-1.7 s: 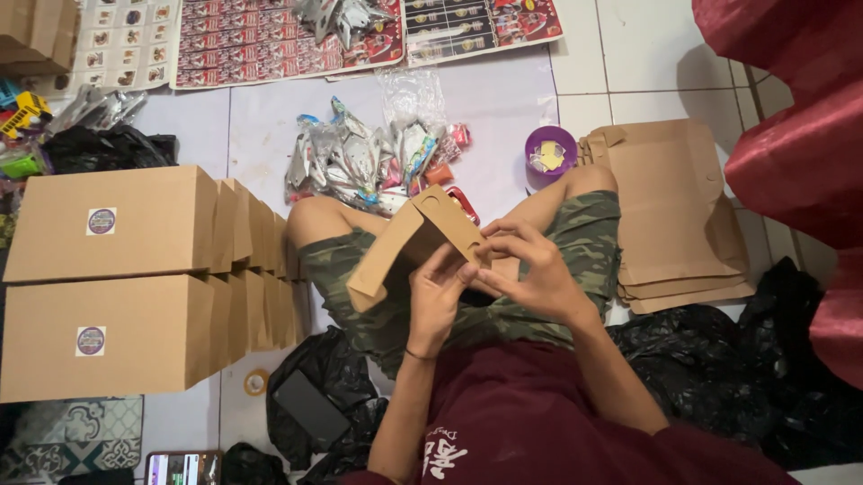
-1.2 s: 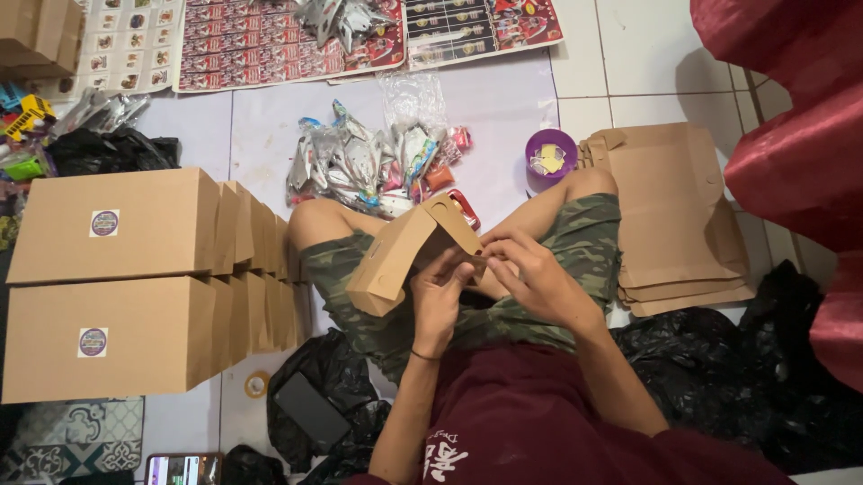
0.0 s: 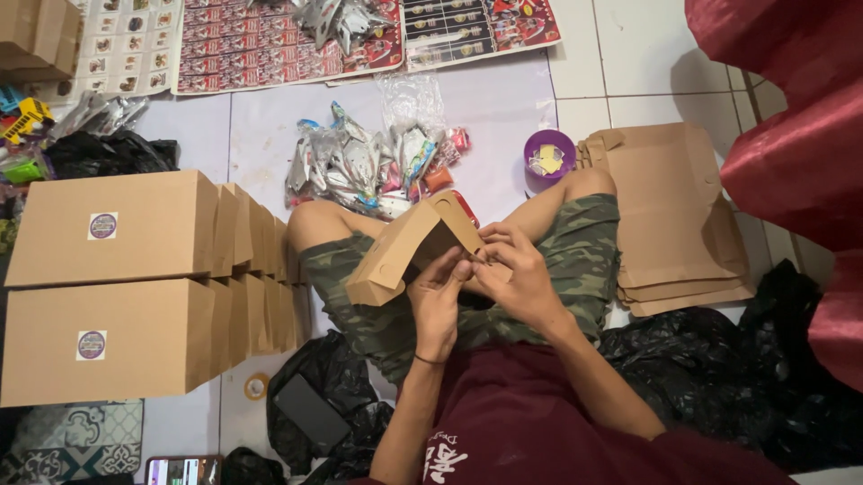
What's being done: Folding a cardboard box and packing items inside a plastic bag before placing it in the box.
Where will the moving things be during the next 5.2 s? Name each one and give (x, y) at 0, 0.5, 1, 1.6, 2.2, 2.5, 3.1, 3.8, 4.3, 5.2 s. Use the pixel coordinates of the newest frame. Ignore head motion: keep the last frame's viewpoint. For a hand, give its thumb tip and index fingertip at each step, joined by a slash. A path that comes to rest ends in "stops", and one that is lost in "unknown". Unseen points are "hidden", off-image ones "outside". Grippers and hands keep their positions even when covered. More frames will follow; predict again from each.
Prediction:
brown cardboard box with lid: (414, 242) (415, 241) (415, 241) (417, 241) (420, 242) (421, 237) (423, 236) (425, 254) (467, 281) (514, 191)
left hand: (469, 263)/(459, 247) (467, 261)/(459, 252) (463, 262)/(454, 251) (462, 260)/(454, 248) (467, 255)/(462, 246) (471, 262)/(456, 242) (466, 251)/(457, 236) (481, 247)/(477, 237) (479, 296)/(467, 277) (471, 236)/(429, 198)
right hand: (472, 266)/(477, 263) (471, 262)/(476, 260) (466, 265)/(473, 263) (472, 260)/(474, 254) (476, 258)/(479, 256) (481, 250)/(484, 248) (469, 259)/(471, 248) (488, 245)/(490, 238) (546, 232)/(548, 222) (562, 248)/(564, 243)

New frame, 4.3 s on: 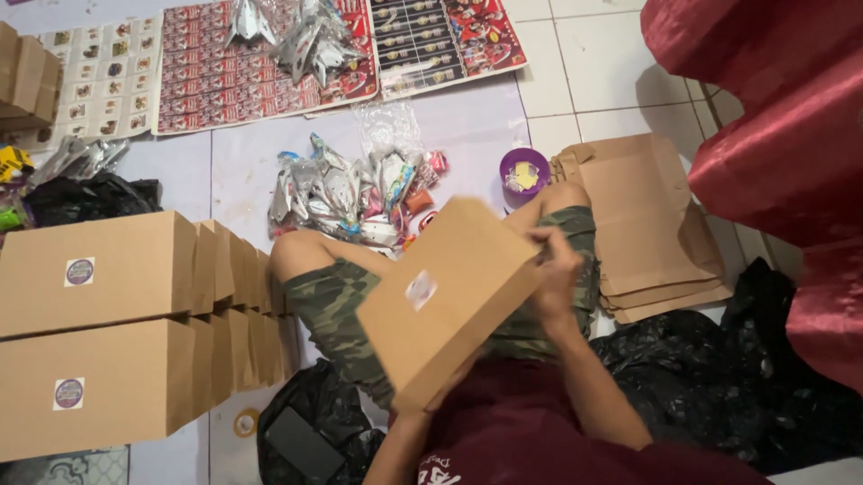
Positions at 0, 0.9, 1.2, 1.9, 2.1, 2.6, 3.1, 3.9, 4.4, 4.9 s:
brown cardboard box with lid: (448, 299) (486, 208) (492, 193) (504, 199) (506, 213) (497, 230) (488, 231) (472, 276) (464, 285) (497, 266)
left hand: (460, 314)/(447, 295) (445, 255)/(403, 221) (407, 261)/(385, 225) (404, 276)/(391, 235) (406, 271)/(409, 239) (410, 234)/(409, 255) (415, 242)/(415, 254) (402, 260)/(408, 269) (385, 264)/(399, 267) (478, 270)/(482, 253)
right hand: (522, 245)/(522, 235) (539, 259)/(541, 254) (554, 227)/(554, 252) (546, 225)/(558, 197) (548, 225)/(551, 206) (546, 231)/(543, 213) (537, 241)/(537, 221) (538, 247)/(565, 219) (543, 252)/(543, 244) (530, 239)/(525, 243)

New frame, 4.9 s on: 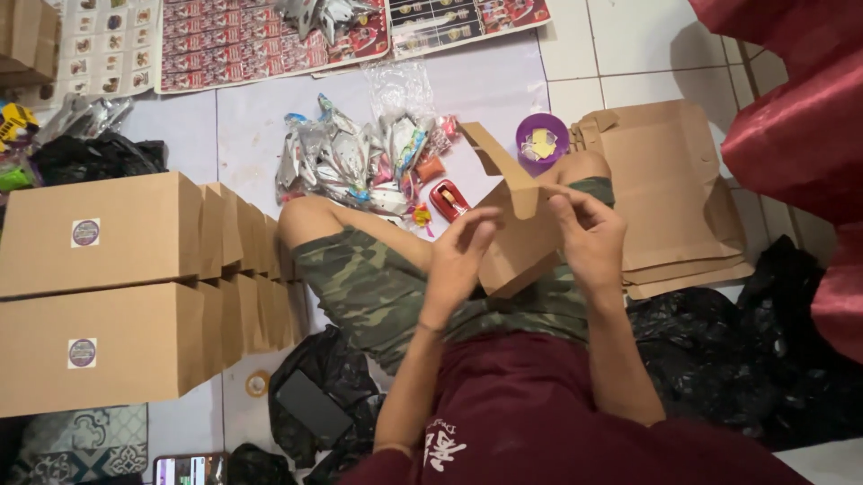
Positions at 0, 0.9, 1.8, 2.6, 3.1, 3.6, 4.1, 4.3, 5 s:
brown cardboard box with lid: (515, 222) (470, 217) (472, 238) (440, 239) (461, 199) (469, 229) (447, 214) (478, 231) (512, 199)
left hand: (496, 225)/(500, 209) (523, 235)/(519, 234) (504, 237)/(504, 229) (499, 246)/(500, 235) (512, 246)/(505, 229) (443, 244)/(468, 240) (435, 228)/(438, 244) (481, 231)/(467, 204) (437, 223)/(449, 222)
right hand: (551, 194)/(545, 199) (530, 220)/(534, 219) (513, 238)/(517, 235) (503, 261)/(513, 257) (491, 259)/(507, 273) (515, 217)/(510, 177) (508, 215)/(501, 209) (507, 211)/(508, 206) (533, 220)/(545, 168)

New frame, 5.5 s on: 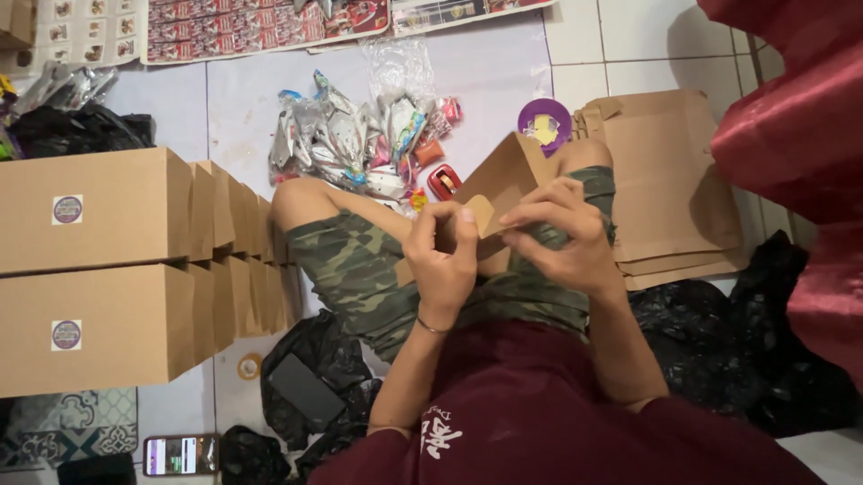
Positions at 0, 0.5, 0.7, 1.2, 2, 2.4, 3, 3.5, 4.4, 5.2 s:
brown cardboard box with lid: (488, 202) (475, 197) (474, 197) (463, 206) (502, 266) (501, 278) (497, 272) (490, 244) (479, 232) (559, 226)
left hand: (467, 211)/(468, 215) (490, 223)/(497, 218) (489, 223)/(498, 221) (510, 254)/(495, 214) (484, 272)/(503, 266) (491, 243)/(499, 220) (489, 246)/(502, 239) (441, 243)/(433, 249) (401, 247)/(418, 234) (540, 225)/(517, 205)
right hand: (498, 235)/(504, 223) (510, 224)/(508, 224) (509, 225)/(508, 225) (497, 249)/(501, 247) (486, 270)/(492, 272) (487, 241)/(469, 231) (487, 251)/(469, 255) (454, 259)/(463, 247) (521, 240)/(533, 227) (602, 240)/(616, 232)

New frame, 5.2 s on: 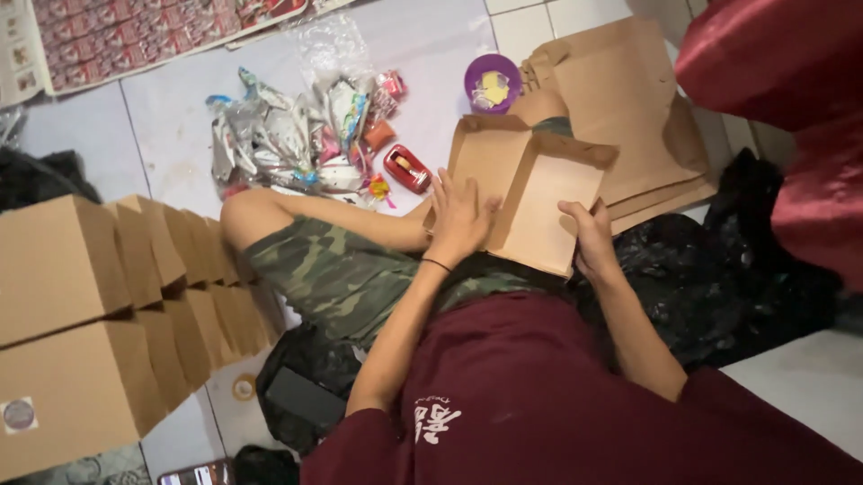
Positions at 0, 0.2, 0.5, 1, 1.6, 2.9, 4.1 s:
brown cardboard box with lid: (519, 195) (530, 197) (526, 196) (506, 189) (494, 194) (448, 238) (448, 238)
black plastic bag: hidden hidden hidden (646, 269) (640, 263) outside (403, 92)
left hand: (499, 199)/(474, 181) (518, 217)/(496, 183) (517, 220)/(492, 187) (546, 233)/(538, 214) (538, 243)/(540, 229) (511, 203)/(505, 173) (328, 153)/(292, 124)
right hand: (564, 203)/(578, 191) (567, 206)/(578, 196) (606, 241)/(621, 236) (639, 308)/(641, 297) (616, 315)/(649, 269) outside (513, 78)/(513, 62)

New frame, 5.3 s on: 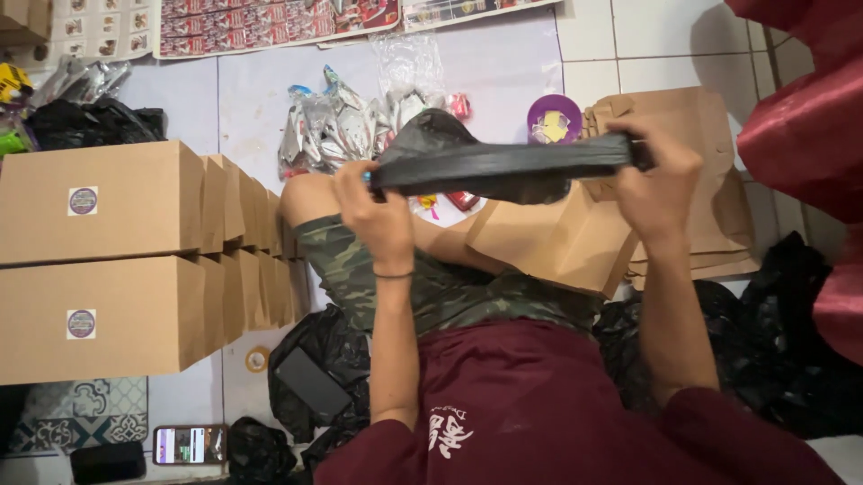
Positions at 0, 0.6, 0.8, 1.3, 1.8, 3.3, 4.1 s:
black plastic bag: (485, 162) (439, 196) (443, 198) (552, 192) (642, 188) (557, 193) (461, 205)
left hand: (380, 176)/(372, 159) (382, 179)/(370, 146) (395, 181)/(383, 145) (416, 212)/(410, 176) (515, 262)/(507, 223) (457, 223)/(457, 208) (371, 223)/(368, 206)
right hand: (628, 152)/(609, 120) (598, 207)/(560, 178) (589, 196)/(555, 197) (696, 163)/(685, 169) (726, 155)/(718, 159) (667, 176)/(673, 168) (557, 206)/(580, 185)

